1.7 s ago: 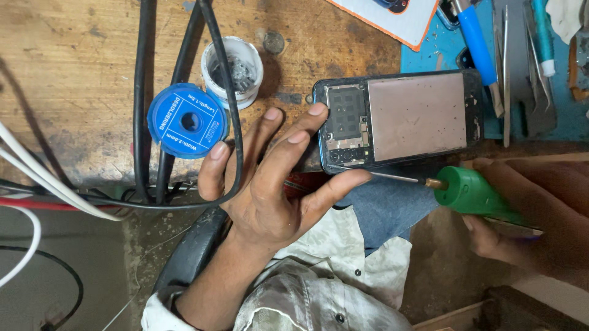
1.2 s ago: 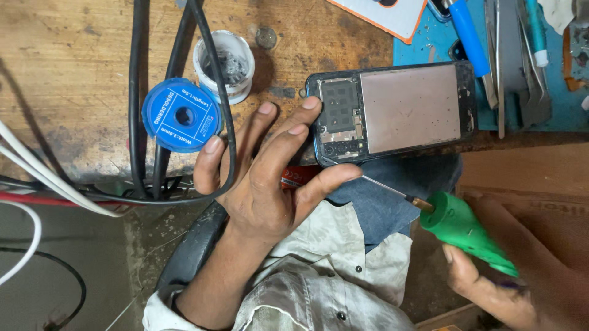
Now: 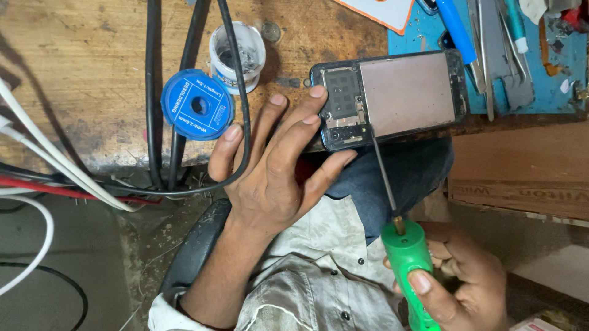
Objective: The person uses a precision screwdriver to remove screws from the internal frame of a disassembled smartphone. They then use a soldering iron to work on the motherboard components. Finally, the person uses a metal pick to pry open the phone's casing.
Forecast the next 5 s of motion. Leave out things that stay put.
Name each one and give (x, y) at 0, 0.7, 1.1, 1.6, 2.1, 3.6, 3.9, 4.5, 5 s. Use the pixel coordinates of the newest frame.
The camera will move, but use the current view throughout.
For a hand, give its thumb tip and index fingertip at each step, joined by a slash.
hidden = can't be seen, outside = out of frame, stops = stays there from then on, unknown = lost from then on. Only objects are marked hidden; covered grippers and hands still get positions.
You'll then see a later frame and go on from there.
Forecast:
blue smartphone with back cover removed: (388, 98) (397, 90) (400, 88) stops
green electric tool with metal rod tip: (410, 262) (414, 263) (411, 260) (404, 257) (404, 261) (386, 275) (383, 269) (394, 284) (393, 281)
left hand: (347, 152)/(307, 119) (359, 160)/(310, 123) (366, 159)/(309, 121) (365, 161)/(308, 123) (364, 186)/(316, 114) (356, 173)/(315, 121) (358, 173)/(315, 119) (362, 185)/(320, 115) (366, 184)/(322, 114)
right hand: (415, 272)/(410, 224) (415, 271)/(413, 229) (414, 273)/(411, 226) (415, 283)/(409, 219) (416, 282)/(403, 224) (409, 290)/(383, 235) (405, 285)/(393, 223) (416, 301)/(411, 238) (413, 297)/(407, 232)

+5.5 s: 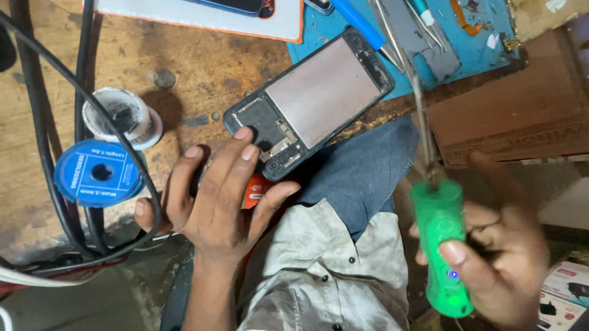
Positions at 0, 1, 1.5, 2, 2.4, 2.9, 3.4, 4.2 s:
blue smartphone with back cover removed: (308, 103) (312, 104) (317, 102) (344, 162) (318, 210) (315, 197) (392, 248) (393, 242)
green electric tool with metal rod tip: (440, 230) (525, 8) stops
left hand: (296, 181)/(249, 149) (286, 172)/(245, 146) (284, 172)/(247, 151) (267, 171)/(254, 160) (289, 184)/(264, 158) (307, 228)/(295, 178) (378, 238)/(388, 211) (374, 229)/(376, 216)
right hand: (450, 245)/(480, 161) (438, 70)/(463, 35) (404, 78)/(440, 29) (420, 204)/(431, 153) (368, 269)/(394, 263) (346, 280)/(353, 288) (412, 230)/(392, 209) (408, 234)/(399, 200)

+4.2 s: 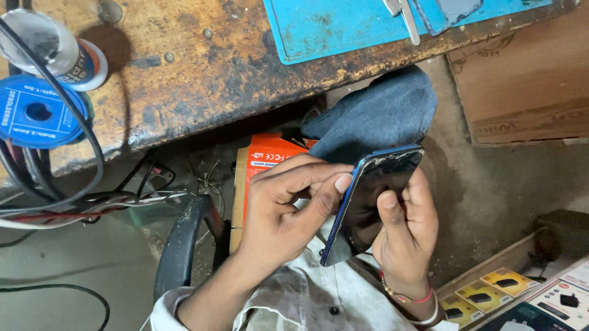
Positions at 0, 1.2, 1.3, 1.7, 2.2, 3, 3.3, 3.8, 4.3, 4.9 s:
blue smartphone with back cover removed: (370, 202) (365, 202) (365, 202) (367, 200) (366, 200) (373, 193) (371, 192) (382, 188) (374, 221) (347, 190)
left hand: (344, 184)/(348, 172) (335, 178)/(346, 159) (336, 179)/(348, 159) (337, 178)/(348, 159) (337, 176)/(348, 159) (333, 168)/(339, 155) (336, 164)/(339, 147) (314, 169)/(321, 179) (338, 176)/(367, 152) (365, 218)/(343, 127)
right hand: (389, 194)/(386, 160) (382, 189)/(374, 163) (382, 189)/(376, 163) (384, 188)/(381, 156) (382, 189)/(378, 161) (382, 192)/(405, 158) (378, 188)/(394, 158) (405, 192)/(420, 169) (405, 246)/(413, 244) (474, 147)/(491, 128)

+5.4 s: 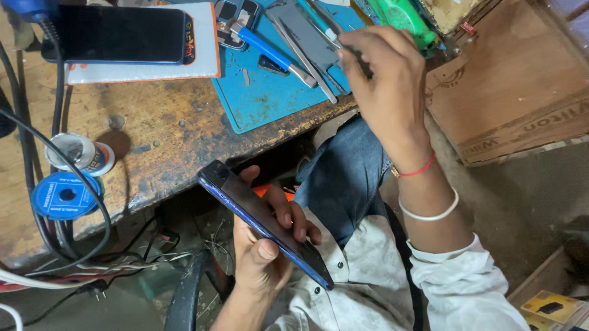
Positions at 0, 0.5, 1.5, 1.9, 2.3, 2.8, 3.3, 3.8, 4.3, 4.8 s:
blue smartphone with back cover removed: (266, 225) (247, 221) (232, 214) (233, 216) (226, 219) (233, 221) (225, 228) (225, 230) (226, 229) (237, 229)
fine-tipped metal tweezers: (342, 39) (345, 122) (352, 311) (352, 309) (328, 272) (373, 286) (363, 305) (363, 309) (361, 310) (389, 298)
left hand: (267, 245)/(256, 165) (250, 243)/(230, 164) (254, 239)/(212, 179) (265, 236)/(218, 199) (267, 226)/(211, 221) (263, 240)/(215, 196) (258, 245)/(216, 192) (257, 246)/(215, 189) (264, 250)/(222, 196) (275, 259)/(235, 190)
right hand: (345, 52)/(344, 38) (374, 52)/(384, 46) (325, 287)/(342, 279) (328, 283)/(336, 270) (327, 241)/(331, 237) (358, 287)/(365, 264) (342, 307)/(349, 278) (345, 305)/(353, 285) (342, 303)/(345, 289) (364, 310)/(368, 278)

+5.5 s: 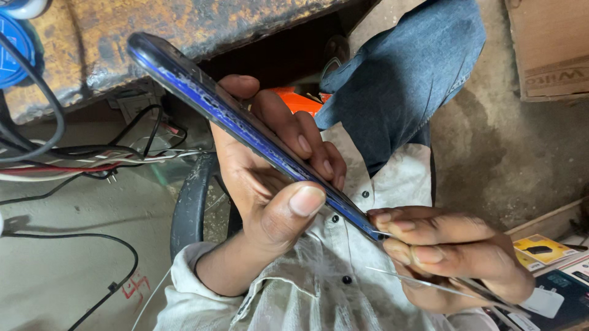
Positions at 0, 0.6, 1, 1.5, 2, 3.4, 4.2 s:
blue smartphone with back cover removed: (256, 140) (256, 149) (276, 145) (280, 144) (290, 145) (226, 50) (242, 55)
fine-tipped metal tweezers: (451, 285) (415, 300) (451, 264) (447, 249) (434, 244) hidden hidden
left hand: (313, 185)/(252, 79) (328, 203)/(247, 92) (327, 201)/(271, 80) (326, 200)/(281, 77) (322, 197)/(296, 81) (275, 96)/(179, 47) (291, 95)/(203, 37)
right hand: (386, 248)/(428, 239) (400, 288)/(407, 264) (409, 261)/(421, 241) (403, 246)/(417, 234) (398, 252)/(411, 246) unknown

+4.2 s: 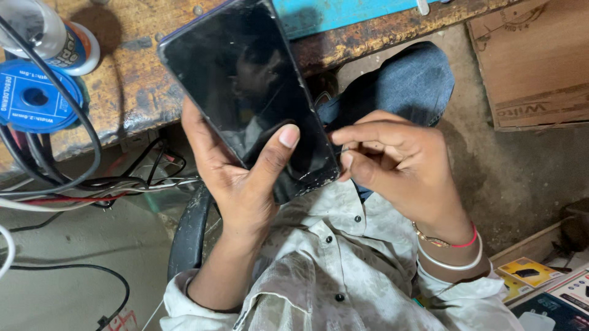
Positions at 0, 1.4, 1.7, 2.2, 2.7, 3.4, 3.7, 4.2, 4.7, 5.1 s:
blue smartphone with back cover removed: (250, 99) (244, 134) (337, 148) (384, 200) (389, 210) (390, 213) (404, 201) (397, 225) (421, 242) (405, 253)
small SIM card tray: (337, 150) outside outside hidden hidden hidden hidden hidden hidden hidden
left hand: (291, 130)/(219, 85) (278, 151)/(225, 123) (331, 172)/(320, 148) (382, 189)/(388, 174) (387, 195)/(395, 179) (386, 189)/(392, 171) (392, 193)/(400, 173) (395, 202)/(404, 181) (397, 233)/(404, 218) (373, 251)/(381, 238)
right hand: (347, 161)/(338, 139) (395, 72)/(385, 34) (396, 161)/(399, 141) (416, 190)/(419, 164) (412, 204)/(417, 180) (414, 187)/(415, 179) (449, 168)/(439, 168) (414, 208)/(422, 193) (405, 258)/(427, 223) (383, 283)/(428, 213)

